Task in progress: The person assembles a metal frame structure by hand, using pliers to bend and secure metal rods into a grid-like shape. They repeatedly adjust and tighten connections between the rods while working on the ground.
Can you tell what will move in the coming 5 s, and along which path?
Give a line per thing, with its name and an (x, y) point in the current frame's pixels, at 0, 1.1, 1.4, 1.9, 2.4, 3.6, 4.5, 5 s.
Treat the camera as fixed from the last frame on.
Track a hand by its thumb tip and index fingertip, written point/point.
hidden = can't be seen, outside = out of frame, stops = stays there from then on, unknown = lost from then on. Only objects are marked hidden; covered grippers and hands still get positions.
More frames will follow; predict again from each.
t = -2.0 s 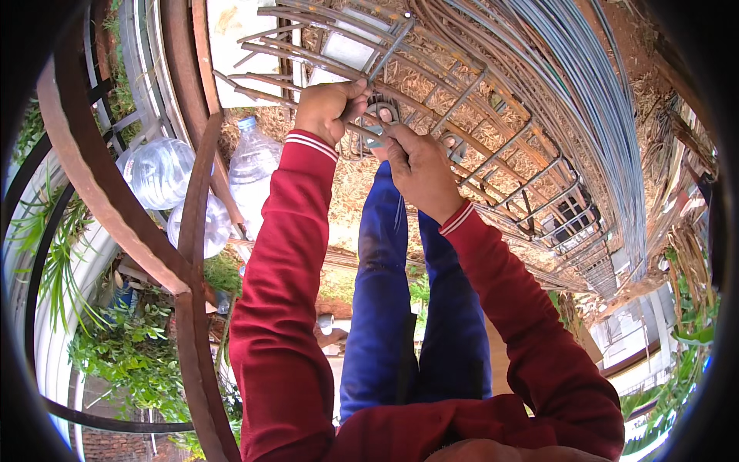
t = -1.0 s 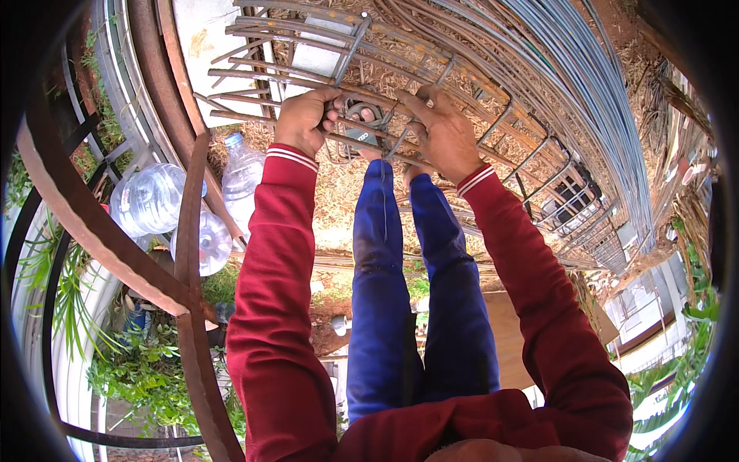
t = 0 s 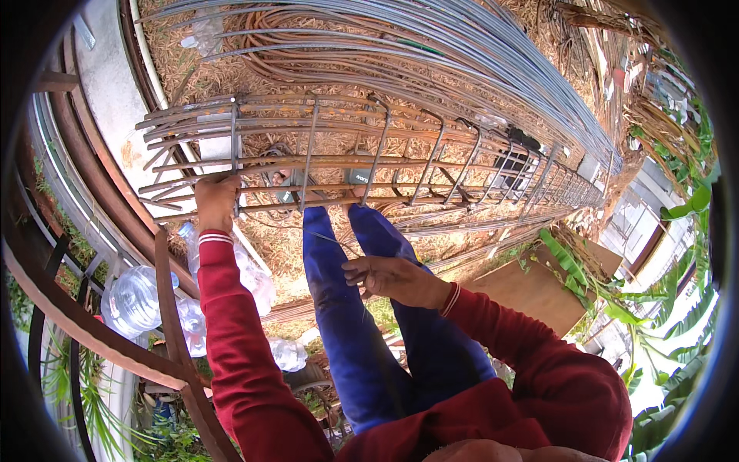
metal pincer pliers: hidden (487, 227) (500, 232) (403, 208) (302, 171) (285, 180) (294, 192) (321, 180)
thin tie wire: (303, 230) hidden hidden hidden hidden (327, 240) hidden hidden
left hand: (237, 175)/(238, 182) (428, 224)/(415, 195) (491, 236)/(478, 223) (386, 210)/(376, 211) (252, 185)/(267, 179) (262, 188)/(275, 187) (263, 158)/(278, 160) (272, 148)/(276, 152)
right hand: (365, 272)/(352, 264) (495, 239)/(499, 237) (510, 253)/(513, 221) (423, 245)/(410, 215) (359, 190)/(347, 180) (317, 211)/(316, 187) (293, 189)/(298, 210) (346, 220)/(346, 194)

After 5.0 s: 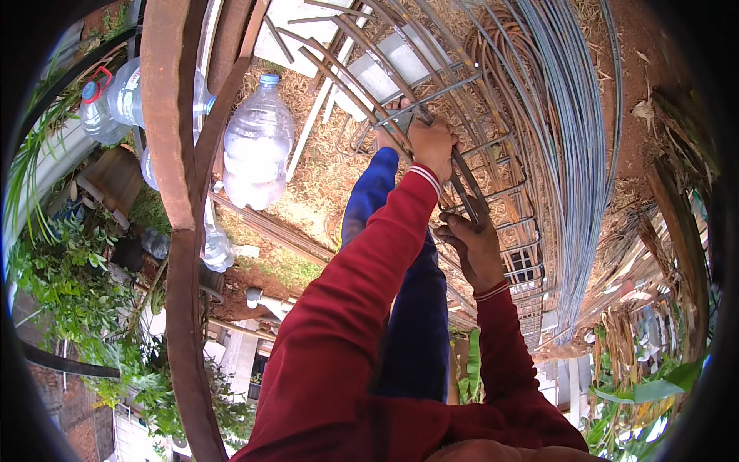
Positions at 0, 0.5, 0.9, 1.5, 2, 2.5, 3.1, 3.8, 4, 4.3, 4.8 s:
metal pincer pliers: (458, 173) (456, 171) (452, 171) (465, 171) (486, 156) (484, 140) (480, 162) (469, 162) (478, 157) (481, 144) (458, 148)
left hand: (444, 114)/(444, 120) (436, 113)/(437, 118) (442, 115)/(439, 126) (449, 108)/(450, 123) (453, 104)/(457, 113) (450, 100)/(459, 110) (448, 101)/(457, 121) (460, 112)/(459, 124) (457, 107)/(459, 119) (454, 103)/(458, 113) (437, 112)/(455, 128)
right hand: (456, 217)/(460, 197) (505, 252)/(520, 228) (445, 183)/(461, 183) (463, 194)/(468, 180) (500, 190)/(525, 137) (495, 158)/(504, 145) (478, 174)/(488, 169) (488, 232)/(503, 175) (504, 256)/(524, 177) (479, 168)/(500, 145) (456, 173)/(470, 175)

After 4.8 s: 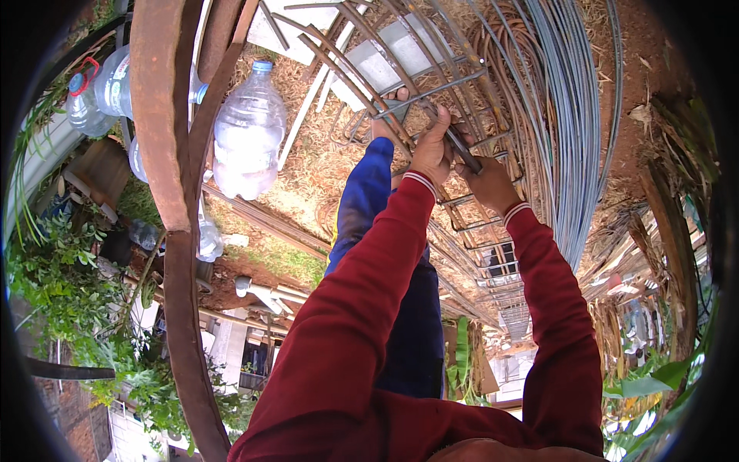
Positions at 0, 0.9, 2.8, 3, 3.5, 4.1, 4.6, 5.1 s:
metal pincer pliers: (457, 142) (449, 155) (481, 260) (467, 247) (452, 238) (460, 243) (484, 258) (485, 253)
thin tie wire: hidden hidden (421, 277) (443, 258) (446, 254) (453, 259) (460, 264) (460, 246)
left hand: (438, 106)/(454, 122) (442, 102)/(452, 127) (449, 225)/(449, 228) (470, 219)/(468, 221) (475, 220)/(472, 220) (483, 216)/(480, 216) (506, 217)/(501, 218) (529, 209)/(523, 202)
right hand: (454, 166)/(467, 169) (438, 183)/(445, 191) (465, 258)/(474, 262) (450, 248)/(456, 250) (429, 240)/(440, 246) (440, 241)/(446, 246) (473, 261)/(469, 256) (466, 260)/(474, 261)

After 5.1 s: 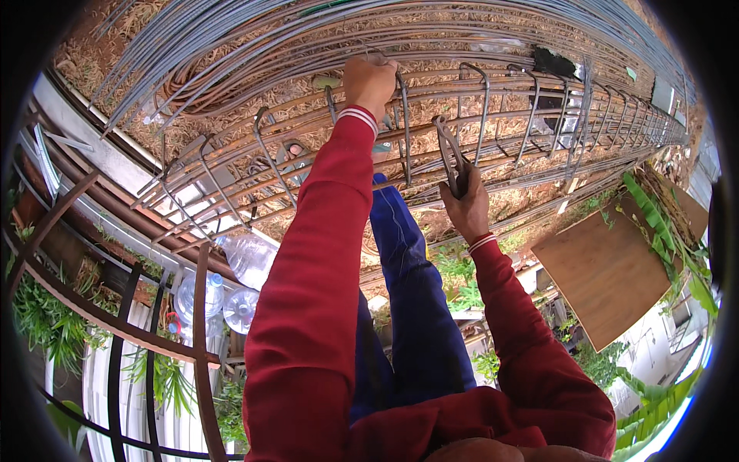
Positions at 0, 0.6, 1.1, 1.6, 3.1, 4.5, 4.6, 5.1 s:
metal pincer pliers: (450, 154) (443, 149) (441, 151) (441, 151) (441, 151) (446, 146) (447, 145) (458, 115)
thin tie wire: (387, 199) (381, 54) (397, 64) (399, 52) (421, 45) (383, 35) (384, 34) (393, 35)
left hand: (394, 62)/(387, 66) (402, 83)/(394, 73) (405, 84)/(404, 77) (410, 84)/(408, 74) (416, 90)/(422, 86) (406, 84)/(406, 73) (405, 86)/(402, 74) (415, 79)/(416, 76)
right hand: (441, 186)/(459, 172) (454, 172)/(460, 160) (417, 69)/(391, 58) (384, 37)/(373, 31) outside/(350, 5) (456, 181)/(464, 151) (461, 180)/(466, 150) (509, 139)/(508, 132)

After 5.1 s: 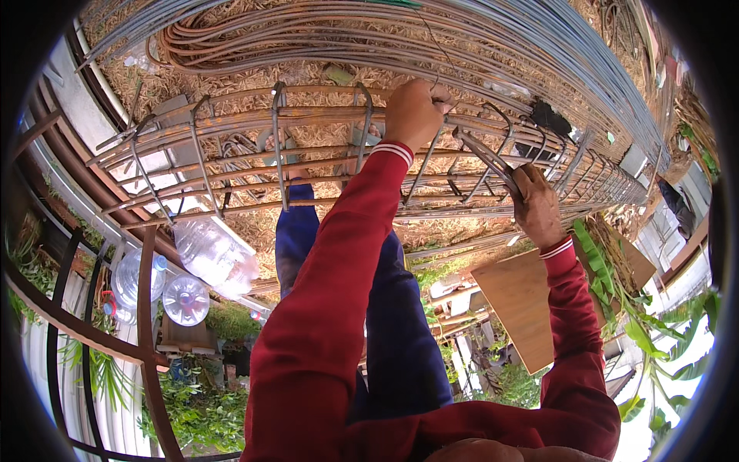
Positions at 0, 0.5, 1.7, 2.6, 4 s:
metal pincer pliers: (487, 157) (488, 122) (480, 132) (479, 171) (483, 138)
left hand: (446, 105)/(447, 102) (454, 103)/(452, 99) (441, 125)/(432, 131) (469, 132)/(469, 133) (481, 142)/(481, 135)
right hand: (512, 185)/(514, 179) (549, 145)/(522, 116) (521, 156)/(532, 159) (499, 173)/(490, 194) (529, 157)/(532, 142)

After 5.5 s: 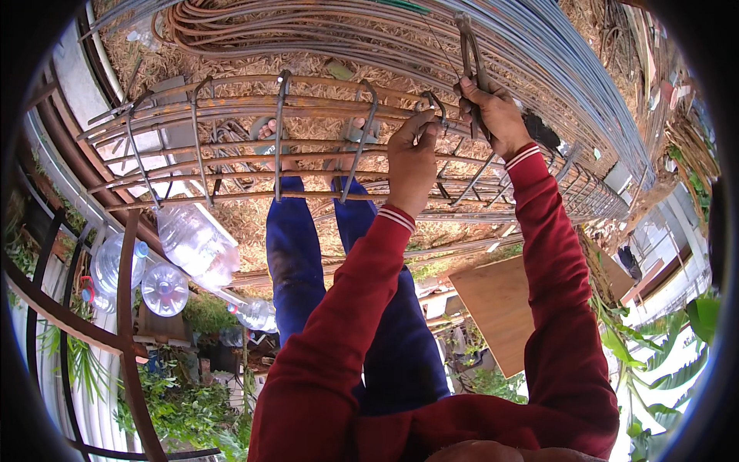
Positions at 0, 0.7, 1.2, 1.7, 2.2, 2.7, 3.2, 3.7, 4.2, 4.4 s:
metal pincer pliers: (472, 67) (486, 138) (484, 142) (482, 143) (483, 146) (491, 159) (478, 152) stops
thin tie wire: (440, 49) (427, 59) (425, 55) (422, 62) (421, 61) (422, 57) (433, 67) (441, 67) stops
left hand: (434, 123)/(436, 114) (440, 95)/(449, 99) (439, 94)/(448, 101) (432, 93)/(440, 96) (432, 92)/(438, 94) (442, 96)/(442, 95) (442, 140)/(434, 102) (438, 130)/(437, 104) (441, 122)/(443, 102) (442, 121)/(443, 106)
right hand: (459, 74)/(453, 84) (522, 167)/(520, 157) (516, 168)/(512, 141) (513, 171)/(506, 146) (517, 175)/(511, 145) (519, 205)/(511, 169) (508, 203)/(504, 169) (512, 187)/(513, 156) stops

